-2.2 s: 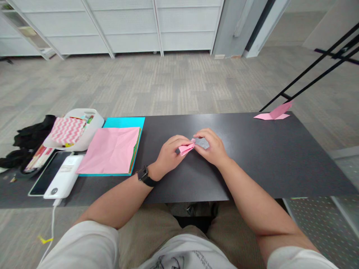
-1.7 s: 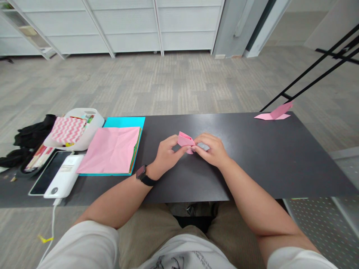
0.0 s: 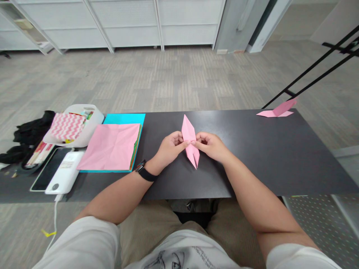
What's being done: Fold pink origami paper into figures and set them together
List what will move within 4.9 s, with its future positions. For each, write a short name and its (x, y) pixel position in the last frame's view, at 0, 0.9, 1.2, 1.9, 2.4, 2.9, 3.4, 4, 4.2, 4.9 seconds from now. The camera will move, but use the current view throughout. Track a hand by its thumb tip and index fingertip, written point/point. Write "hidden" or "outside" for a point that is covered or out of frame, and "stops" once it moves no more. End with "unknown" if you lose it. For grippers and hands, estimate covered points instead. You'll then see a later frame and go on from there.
pink origami crane: (191, 143) (183, 142) (191, 146) stops
left hand: (192, 143)/(186, 141) (185, 140)/(183, 142) (186, 142)/(190, 147) (191, 154)/(196, 149) (187, 145)/(189, 146) (188, 144)/(190, 143) (188, 143)/(194, 131) (189, 144)/(193, 141) stops
right hand: (190, 143)/(195, 145) (201, 134)/(200, 125) (193, 138)/(193, 130) (198, 141)/(193, 141) (200, 148)/(192, 145) (194, 144)/(196, 146) (194, 143)/(194, 123) (194, 142)/(190, 136) stops

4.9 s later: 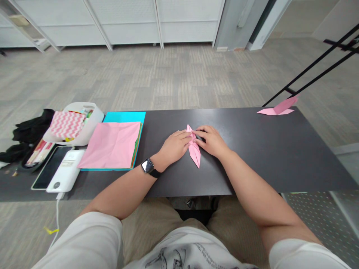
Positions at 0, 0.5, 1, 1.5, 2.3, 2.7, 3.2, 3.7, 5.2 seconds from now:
pink origami crane: (193, 145) (193, 145) (193, 145) (193, 145) (193, 137) (193, 135) (193, 138) (195, 146) (194, 136)
left hand: (191, 143)/(195, 140) (190, 143)/(193, 140) (190, 149)/(192, 147) (188, 149)/(192, 146) (192, 144)/(192, 137) (189, 140)/(187, 142) (190, 139)/(188, 139) (187, 138)/(191, 140) (188, 137)/(185, 138)
right hand: (195, 140)/(190, 133) (196, 141)/(193, 141) (195, 141)/(194, 142) (196, 141)/(194, 141) (199, 134)/(195, 134) (194, 139)/(194, 136) (197, 138)/(196, 135) (199, 137)/(195, 138) (197, 137)/(197, 124)

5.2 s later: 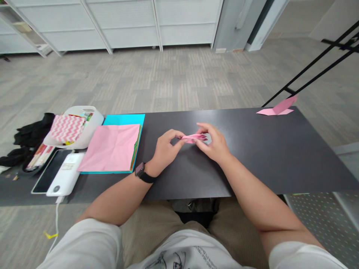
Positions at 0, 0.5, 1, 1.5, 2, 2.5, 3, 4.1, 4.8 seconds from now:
left hand: (187, 139)/(184, 140) (190, 141)/(181, 139) (190, 141)/(186, 141) (188, 138)/(187, 135) (188, 137)/(185, 134) (182, 137)/(175, 122) (184, 145)/(189, 148) (191, 154)/(192, 144) (191, 157)/(192, 144)
right hand: (196, 139)/(196, 126) (193, 140)/(193, 134) (194, 140)/(195, 140) (193, 138)/(193, 138) (194, 137)/(193, 135) (194, 142)/(194, 142) (200, 145)/(193, 148) (193, 141)/(195, 143) (194, 141)/(195, 143)

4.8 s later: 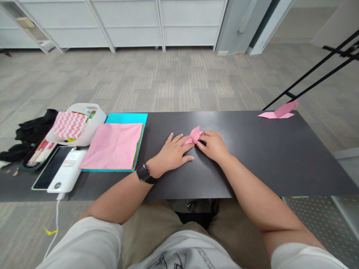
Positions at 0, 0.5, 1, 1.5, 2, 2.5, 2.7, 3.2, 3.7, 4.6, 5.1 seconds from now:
pink origami crane: (194, 136) (194, 136) (190, 143) (189, 150) (189, 151) (190, 153) (190, 154) (189, 153) (189, 153) (186, 153) (185, 154)
left hand: (193, 158)/(194, 145) (195, 157)/(197, 146) (193, 144)/(191, 135) (193, 143)/(188, 145) stops
right hand: (196, 142)/(197, 144) (196, 141)/(198, 143) (195, 144)/(194, 145) (194, 150)/(193, 151) (201, 139)/(196, 137) (200, 142)/(198, 140) (200, 142)/(196, 142) (202, 142)/(198, 144) (202, 142)/(199, 145) (197, 145)/(196, 144) (196, 147)/(195, 148)

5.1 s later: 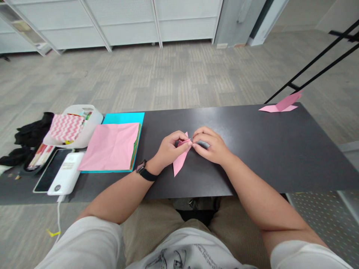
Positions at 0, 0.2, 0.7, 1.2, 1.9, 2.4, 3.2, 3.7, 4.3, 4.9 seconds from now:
pink origami crane: (182, 153) (182, 153) (187, 154) (190, 154) (193, 153) (191, 152) (192, 152) (190, 150) (191, 145) (191, 145)
left hand: (191, 143)/(187, 145) (192, 143)/(187, 145) (189, 140)/(185, 144) (189, 139)/(187, 141) (192, 141)/(187, 143) (188, 136)/(185, 142) (189, 137)/(188, 142) (187, 137)/(184, 141) (191, 144)/(188, 140) (189, 146)/(188, 147)

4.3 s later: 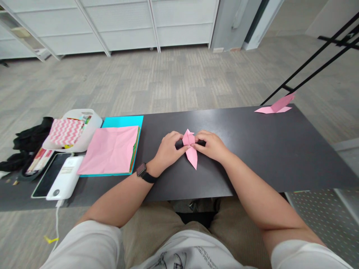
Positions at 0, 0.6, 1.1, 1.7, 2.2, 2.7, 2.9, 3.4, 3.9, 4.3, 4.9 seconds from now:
pink origami crane: (190, 146) (190, 147) (191, 146) (195, 143) (295, 130) (284, 120) (280, 118) (279, 114) stops
left hand: (189, 146)/(186, 142) (188, 148)/(187, 149) (190, 153)/(186, 142) (188, 145)/(187, 134) (185, 143)/(185, 137) (186, 145)/(186, 139) stops
right hand: (193, 145)/(195, 146) (193, 147)/(193, 147) (193, 146)/(192, 145) (199, 142)/(198, 142) (299, 133)/(295, 136) (284, 124)/(282, 125) (281, 122)/(281, 123) (281, 120)/(283, 121) stops

